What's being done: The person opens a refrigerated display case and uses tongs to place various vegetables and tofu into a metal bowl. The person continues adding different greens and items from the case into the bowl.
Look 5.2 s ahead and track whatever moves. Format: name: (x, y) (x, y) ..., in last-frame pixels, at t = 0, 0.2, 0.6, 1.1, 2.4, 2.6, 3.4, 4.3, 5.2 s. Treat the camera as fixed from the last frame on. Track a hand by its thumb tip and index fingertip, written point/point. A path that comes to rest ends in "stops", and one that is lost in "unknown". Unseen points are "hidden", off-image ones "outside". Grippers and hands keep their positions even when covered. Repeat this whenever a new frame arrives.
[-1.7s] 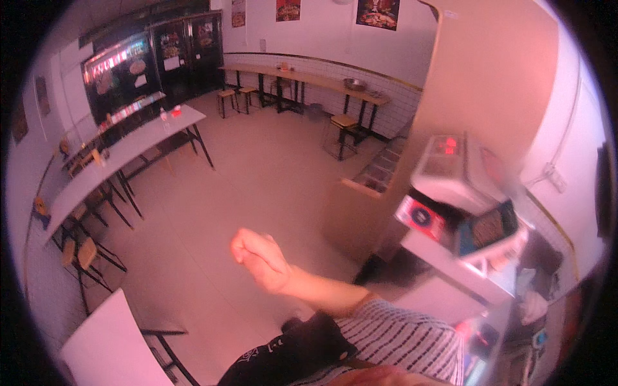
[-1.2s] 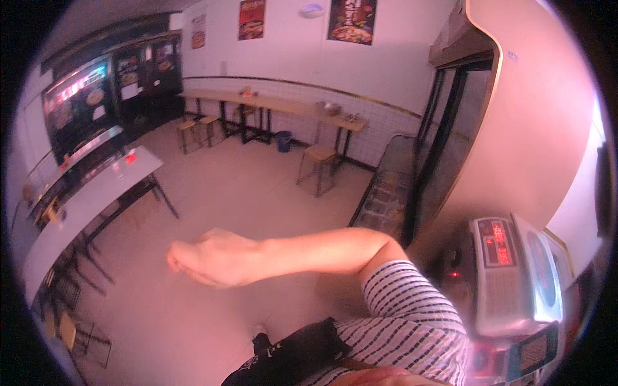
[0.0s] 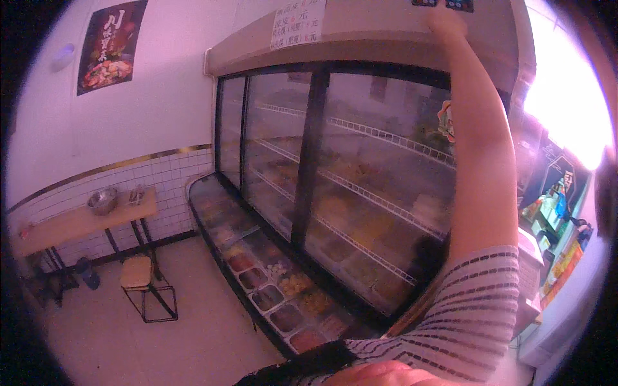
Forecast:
large steel bowl: (102, 200) (102, 200) (102, 200) (102, 200) (102, 200) (102, 200) (107, 223) (104, 225) (105, 206)
slotted metal tongs: hidden hidden hidden (126, 209) (136, 204) (140, 207) (119, 219) (108, 239) (104, 226)
left hand: (230, 352)/(230, 353) (217, 351)/(217, 352) outside (145, 381)/(149, 383) (88, 257)/(89, 259) (87, 239)/(86, 243) (87, 226)/(87, 229) (89, 219)/(89, 221) (87, 210)/(89, 211)
right hand: (436, 13)/outside (433, 25)/(441, 15) (312, 255)/(310, 250) (228, 306)/(230, 306) (138, 213)/(142, 214) (143, 218)/(145, 220) (119, 231)/(119, 233) (108, 254)/(109, 258) (100, 240)/(103, 242)

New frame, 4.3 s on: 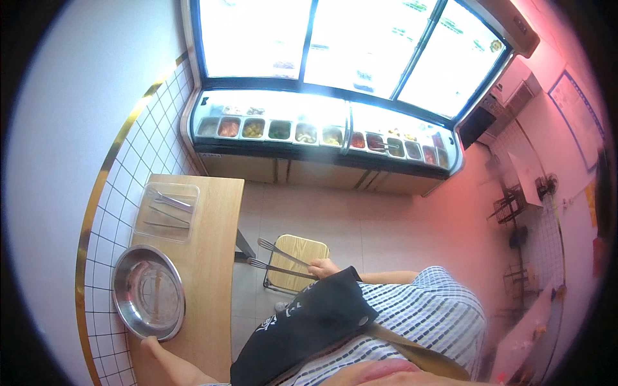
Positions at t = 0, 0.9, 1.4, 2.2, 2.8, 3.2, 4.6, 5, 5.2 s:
large steel bowl: (149, 293) (125, 275) (182, 163) (305, 116) (359, 107) (375, 94) (438, 75) (456, 67) (458, 63)
slotted metal tongs: (285, 262) (298, 248) (322, 230) (381, 138) (488, 80) (494, 73) hidden (502, 34) (503, 33)
sliding glass door with round sticker: (454, 63) (454, 63) (454, 63) (454, 63) (423, 31) (438, 27) outside stops
left hand: (144, 323)/(145, 323) (136, 319)/(135, 317) (167, 211)/(176, 205) (261, 125)/(267, 125) (311, 91)/(323, 95) (349, 81)/(352, 81) (418, 38)/(423, 45) (439, 32)/(443, 38) (444, 31)/(445, 37)
right hand: (310, 269)/(312, 270) (311, 269)/(306, 267) (326, 261)/(328, 253) (366, 153)/(371, 151) (472, 82)/(478, 86) (479, 72)/(490, 74) (520, 50)/(525, 48) (514, 39)/(517, 37) (523, 40)/(525, 36)

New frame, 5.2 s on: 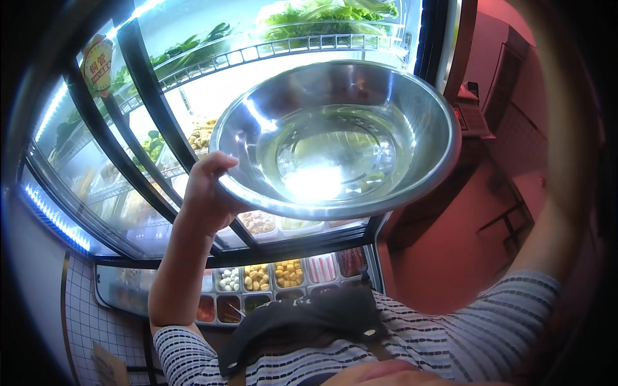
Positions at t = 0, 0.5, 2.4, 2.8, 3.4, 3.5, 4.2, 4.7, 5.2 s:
large steel bowl: (334, 140) (336, 144) (329, 126) (331, 132) (328, 129) (323, 136) (320, 161) (298, 177) (273, 198)
slotted metal tongs: (395, 6) outside outside (368, 3) (364, 16) (364, 21) outside (272, 16) (207, 38)
small lettuce leaf: hidden (316, 187) (313, 165) (323, 169) (317, 187) (316, 190) (318, 223) (307, 236) (286, 258)
ruffled lettuce leaf: hidden hidden (363, 36) (354, 125) (347, 121) (346, 125) (338, 143) (315, 162) (290, 183)
pale green lettuce leaves: hidden hidden hidden (315, 16) (318, 153) (309, 163) (301, 186) (286, 202) (263, 222)
long dark green leaves: hidden hidden hidden hidden hidden hidden hidden (214, 52) (190, 58)
left hand: (230, 161)/(253, 154) (225, 163)/(246, 152) (231, 148)/(251, 138) (233, 153)/(251, 144) (235, 151)/(258, 147) (229, 161)/(251, 153) (222, 199)/(241, 187) (243, 230)/(234, 212) (229, 254)/(218, 234)
right hand: outside outside outside (401, 22)/(403, 12) (428, 21)/(441, 9) (422, 30)/(436, 21) (428, 12)/(436, 12) (314, 23)/outside (227, 36)/(229, 20)

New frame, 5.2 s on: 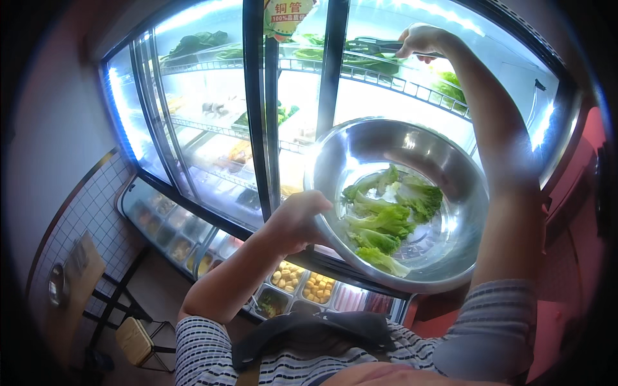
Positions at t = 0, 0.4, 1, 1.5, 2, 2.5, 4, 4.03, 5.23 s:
large steel bowl: (399, 205) (412, 194) (416, 191) (414, 190) (416, 186) (416, 185) (267, 271) (278, 269) (383, 252)
slotted metal tongs: (381, 45) (437, 28) (413, 53) (394, 35) (414, 29) (507, 144) (417, 157) (421, 159) (406, 158)
small lettuce leaf: (380, 261) (390, 240) (390, 233) (390, 238) (389, 228) (393, 226) hidden hidden hidden
ruffled lettuce leaf: (419, 199) (428, 190) (433, 191) (437, 182) (435, 181) hidden hidden hidden hidden
pale green lettuce leaves: (379, 220) (388, 209) (379, 213) (380, 210) (375, 206) (382, 203) hidden hidden hidden
long dark green leaves: (367, 53) (413, 36) (387, 197) (391, 194) (389, 194) (407, 205) hidden hidden hidden
bunch of long green leaves: hidden hidden (368, 61) (368, 61) (374, 38) (423, 144) (268, 289) (276, 287) (385, 253)
left hand: (329, 233)/(330, 210) (343, 207)/(347, 190) (357, 218)/(354, 191) (353, 206)/(360, 187) (353, 184)/(364, 182) (358, 217)/(358, 191) (217, 317)/(220, 314) (222, 313)/(228, 310) (325, 264)/(337, 261)
right hand: (401, 54)/(403, 41) (463, 41)/(465, 36) (444, 65)/(440, 48) (417, 43)/(421, 29) (435, 37)/(436, 33) (542, 167)/(540, 143) (427, 178)/(431, 162) (429, 177)/(435, 163) (422, 167)/(423, 157)

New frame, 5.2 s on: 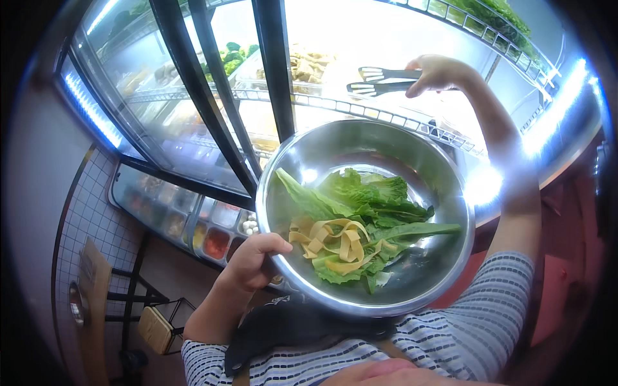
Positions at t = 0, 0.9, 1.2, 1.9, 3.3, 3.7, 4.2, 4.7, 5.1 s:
large steel bowl: (365, 217) (376, 215) (376, 218) (368, 213) (205, 205) (190, 204) (182, 187) (182, 175) (194, 163)
slotted metal tongs: (389, 81) (444, 60) (378, 66) (270, 92) (427, 129) (250, 136) (202, 107) (240, 121) (286, 119)
sliding glass door with round sticker: (193, 96) (193, 96) (193, 96) (209, 94) (331, 95) stops
plain sliding glass door: (150, 96) (150, 96) (150, 96) (150, 96) (150, 96) (150, 96) (275, 83) (262, 99) (314, 90)
bunch of long green leaves: (372, 212) (382, 213) (381, 218) (377, 209) (198, 218) (189, 212) (184, 194) (185, 181) (196, 171)
bunch of tofu skin strips: (330, 241) (336, 237) (335, 242) (334, 247) (211, 222) (198, 224) (188, 208) (189, 198) (194, 194)
few tofu skin strips: hidden (356, 256) (359, 261) (357, 259) (215, 218) (204, 220) (195, 209) (193, 200) (198, 200)
left hand: (282, 243)/(303, 234) (293, 231)/(313, 225) (294, 239)/(319, 227) (280, 243)/(293, 238) (195, 245)/(200, 242) (188, 240)/(190, 237) (176, 227)/(176, 221) (173, 220)/(174, 209) (168, 220)/(166, 214)
right hand: (413, 92)/(413, 79) (472, 89)/(468, 68) (400, 79)/(403, 72) (320, 97)/(292, 64) (448, 138)/(440, 122) (273, 135)/(266, 124) (211, 101)/(205, 97) (249, 111)/(246, 107) (307, 120)/(303, 113)

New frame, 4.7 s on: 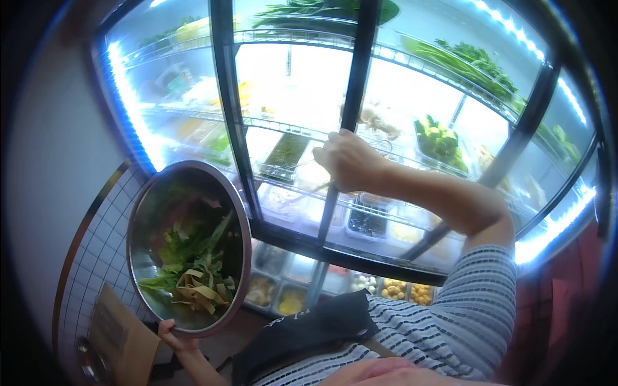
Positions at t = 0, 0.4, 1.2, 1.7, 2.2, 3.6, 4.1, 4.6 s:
large steel bowl: (189, 249) (213, 236) (281, 185) (314, 146) (328, 139) (341, 122) (345, 124) (352, 138)
slotted metal tongs: (314, 183) (411, 197) (443, 16) outside outside outside outside (320, 18)
plain sliding glass door: (439, 154) (526, 163) (538, 167) stops
bunch of long green leaves: (193, 253) (213, 245) (292, 184) (325, 147) (336, 140) (350, 125) (355, 128) (382, 149)
bunch of tofu skin strips: (199, 289) (208, 290) (232, 225) (265, 179) (275, 171) (286, 152) (289, 155) (292, 161)
few tofu skin strips: (206, 294) (216, 301) (245, 244) (277, 196) (286, 190) (299, 171) (302, 174) (305, 185)
long green vegetable stalk: hidden hidden (400, 31) (414, 7) outside (406, 13) outside (291, 68)
left hand: (168, 321)/(172, 299) (160, 325)/(158, 311) (162, 215)/(197, 203) (197, 155)/(232, 152) (205, 147)/(236, 146) (231, 146)/(242, 130) (222, 126)/(258, 132) (216, 130)/(249, 131)
right hand: (335, 168)/(331, 160) (447, 205)/(445, 192) (477, 16)/(477, 0) (480, 2)/outside outside outside unknown

